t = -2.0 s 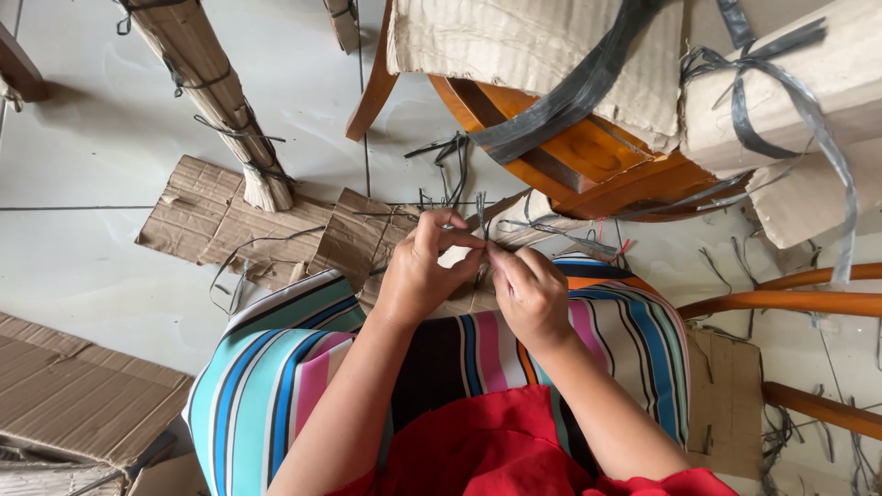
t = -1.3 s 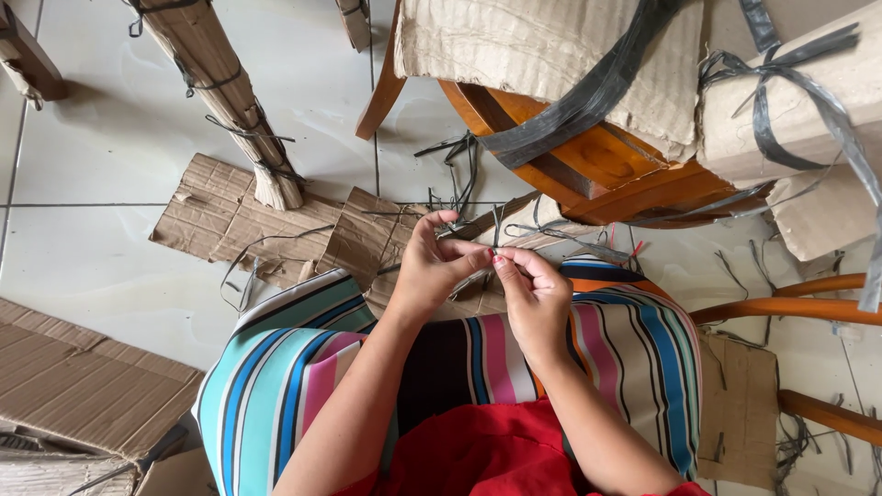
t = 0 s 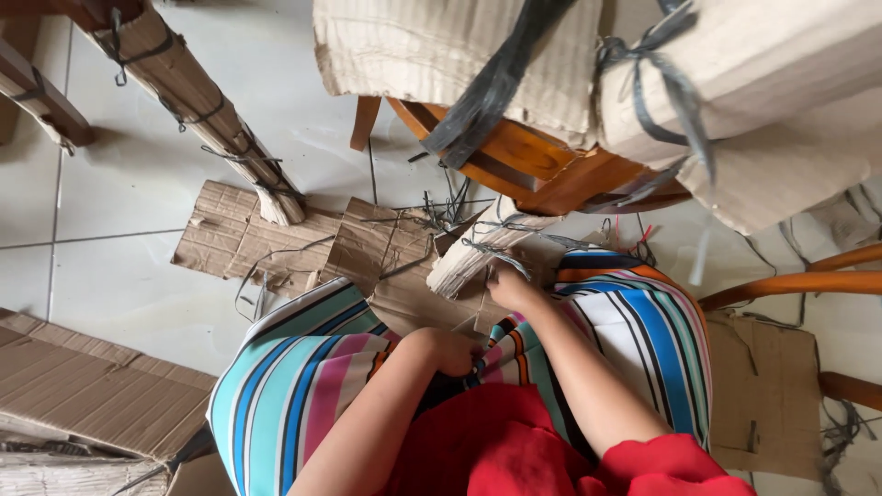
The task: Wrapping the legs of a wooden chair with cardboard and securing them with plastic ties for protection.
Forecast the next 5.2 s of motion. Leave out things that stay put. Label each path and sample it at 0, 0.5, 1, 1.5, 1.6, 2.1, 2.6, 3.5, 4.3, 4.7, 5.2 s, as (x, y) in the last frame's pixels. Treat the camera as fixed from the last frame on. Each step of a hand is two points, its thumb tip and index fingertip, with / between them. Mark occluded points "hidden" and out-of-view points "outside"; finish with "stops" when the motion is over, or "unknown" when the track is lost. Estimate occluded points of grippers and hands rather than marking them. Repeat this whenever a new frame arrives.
gray plastic tie: (481, 303) (512, 264) (509, 282) (521, 275) (525, 268) (510, 251) (470, 275) (482, 285) (469, 272) (474, 285) (454, 268)
left hand: (468, 362)/(478, 360) (493, 305)/(493, 290) (504, 290)/(504, 287) (504, 289)/(505, 275) (485, 282)/(488, 270) (452, 245)/(468, 213) (443, 281)/(447, 279) (480, 295)/(482, 293) (462, 269)/(461, 262) (468, 287)/(474, 296) (421, 252)/(441, 268)
right hand: (484, 278)/(491, 265) (539, 275)/(529, 263) (573, 273)/(582, 249) (534, 293)/(535, 284) (547, 286)/(544, 277) (523, 237)/(520, 241) (492, 279)/(489, 275) (475, 303)/(476, 300) (483, 287)/(475, 293) (477, 292)/(473, 295) (467, 288)/(463, 284)

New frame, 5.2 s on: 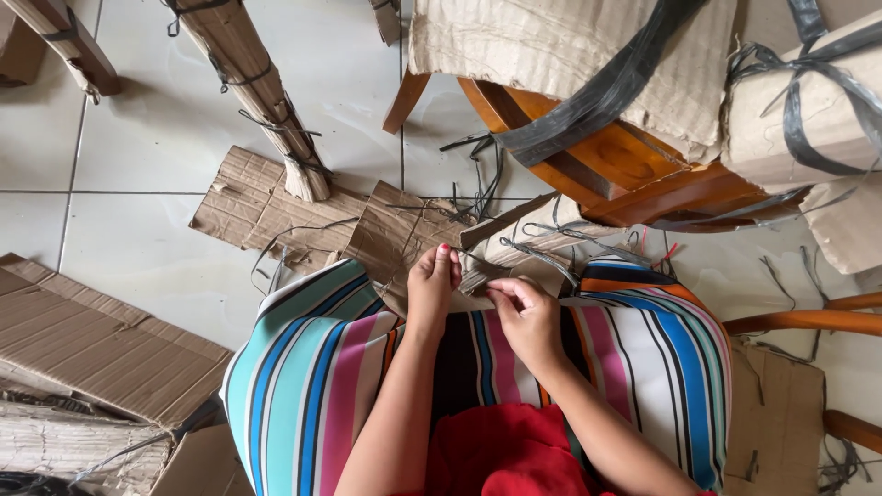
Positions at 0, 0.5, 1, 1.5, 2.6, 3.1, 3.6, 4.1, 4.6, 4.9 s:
gray plastic tie: (478, 267) (490, 278) (500, 275) (504, 275) (490, 287) (488, 280) (481, 282) (480, 274) (486, 271) (487, 269)
left hand: (445, 247)/(464, 265) (483, 264)/(492, 283) (458, 252)/(472, 269) (453, 236)/(452, 210) (497, 287)/(492, 279) (488, 288)/(486, 282) (484, 297)/(473, 283) (458, 258)/(451, 249) (466, 265)/(470, 272) (468, 253)/(475, 258)
right hand: (490, 290)/(487, 285) (491, 284)/(496, 276) (553, 287)/(553, 285) (548, 248)/(546, 241) (479, 308)/(478, 310) (490, 288)/(495, 283) (484, 288)/(487, 292) (482, 292)/(482, 307) (509, 281)/(517, 300) (507, 265)/(530, 292)

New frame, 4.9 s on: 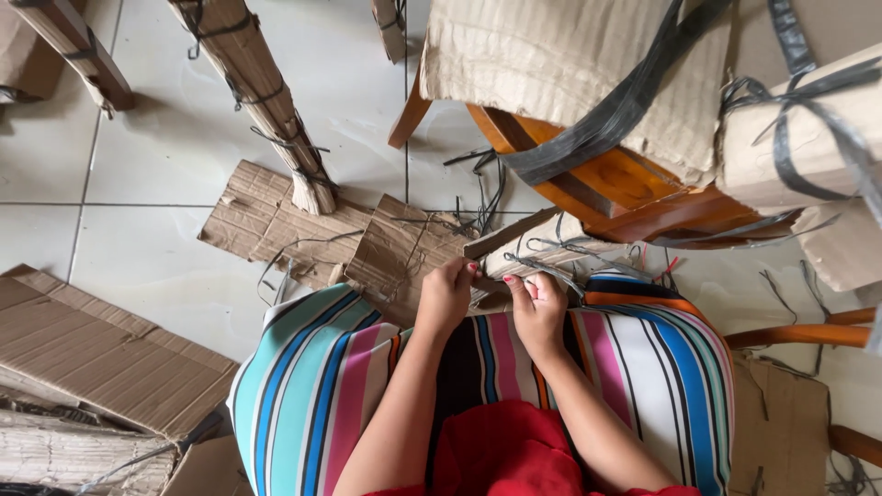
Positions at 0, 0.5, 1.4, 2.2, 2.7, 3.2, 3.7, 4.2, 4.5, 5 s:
wooden chair bundle wrapped in cardboard: (659, 149) (659, 149) (659, 149) (659, 149) (659, 149) (659, 149) (659, 149) (659, 149) (659, 149) (687, 97)
gray plastic tie: (491, 280) (509, 272) (513, 267) (516, 266) (517, 259) (515, 260) (512, 262) (515, 268) (520, 268) (525, 257)
left hand: (473, 265)/(479, 269) (486, 258)/(496, 262) (477, 243)/(491, 255) (518, 273)/(525, 266) (511, 263)/(511, 244) (507, 276)/(473, 216) (505, 272)/(473, 225) (500, 265)/(470, 242) (500, 260)/(475, 240) (429, 61)/(476, 51)
right hand: (511, 277)/(534, 303) (528, 269)/(551, 295) (514, 283)/(525, 310) (520, 277)/(514, 291) (522, 271)/(521, 270) (526, 268)/(520, 268) (520, 269)/(518, 268) (528, 278)/(536, 273) (545, 277)/(560, 266) (763, 255)/(729, 199)

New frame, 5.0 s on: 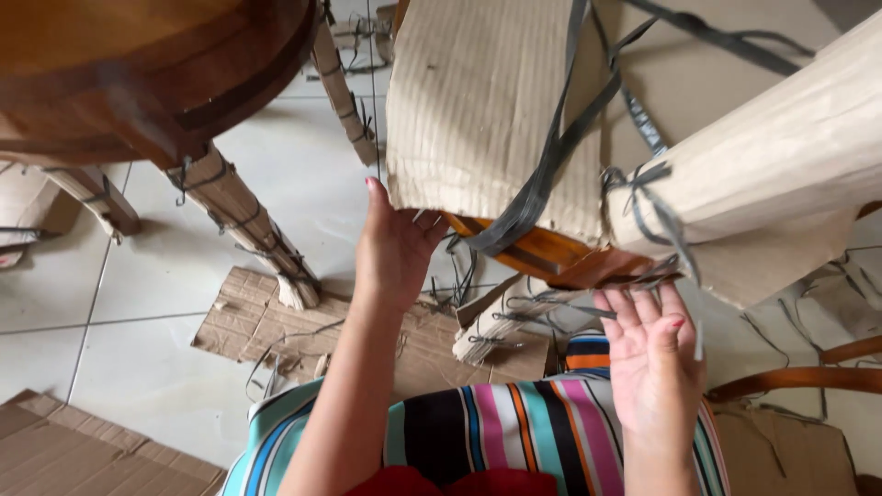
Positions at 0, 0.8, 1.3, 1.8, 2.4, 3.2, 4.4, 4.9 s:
wooden chair bundle wrapped in cardboard: (572, 200) (566, 173) (574, 172) (564, 186) stops
gray plastic tie: hidden hidden hidden hidden (453, 300) (423, 323) (441, 321) (466, 350)
left hand: (372, 186)/(414, 170) (368, 169)/(421, 147) (373, 182)/(415, 155) (465, 375)/(459, 353) (471, 429)/(469, 419) (468, 437)/(461, 421) (468, 393)/(459, 359) (483, 355)/(490, 358)
right hand: (673, 321)/(651, 267) (657, 254)/(653, 250) (659, 225)/(653, 244) (547, 355)/(538, 359) (422, 329)/(446, 297) (453, 352)/(449, 344) (471, 342)/(461, 324) (507, 407)/(496, 386)

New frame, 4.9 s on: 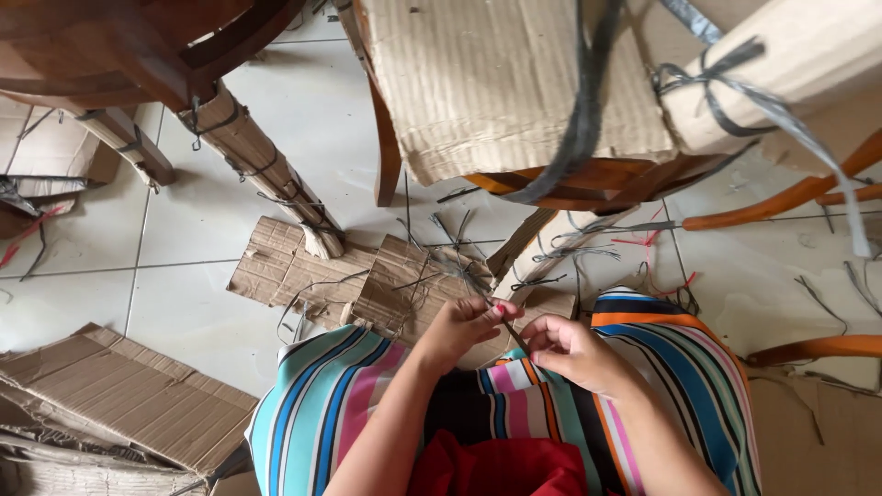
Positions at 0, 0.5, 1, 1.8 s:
gray plastic tie: (489, 300) (535, 313) (555, 301) (532, 336)
left hand: (507, 305)/(514, 309) (515, 305)/(518, 304) (510, 302)/(509, 302) (530, 330)/(537, 333)
right hand: (529, 357)/(519, 337) (570, 323)/(568, 320) (615, 301)/(611, 296) (550, 350)/(542, 342)

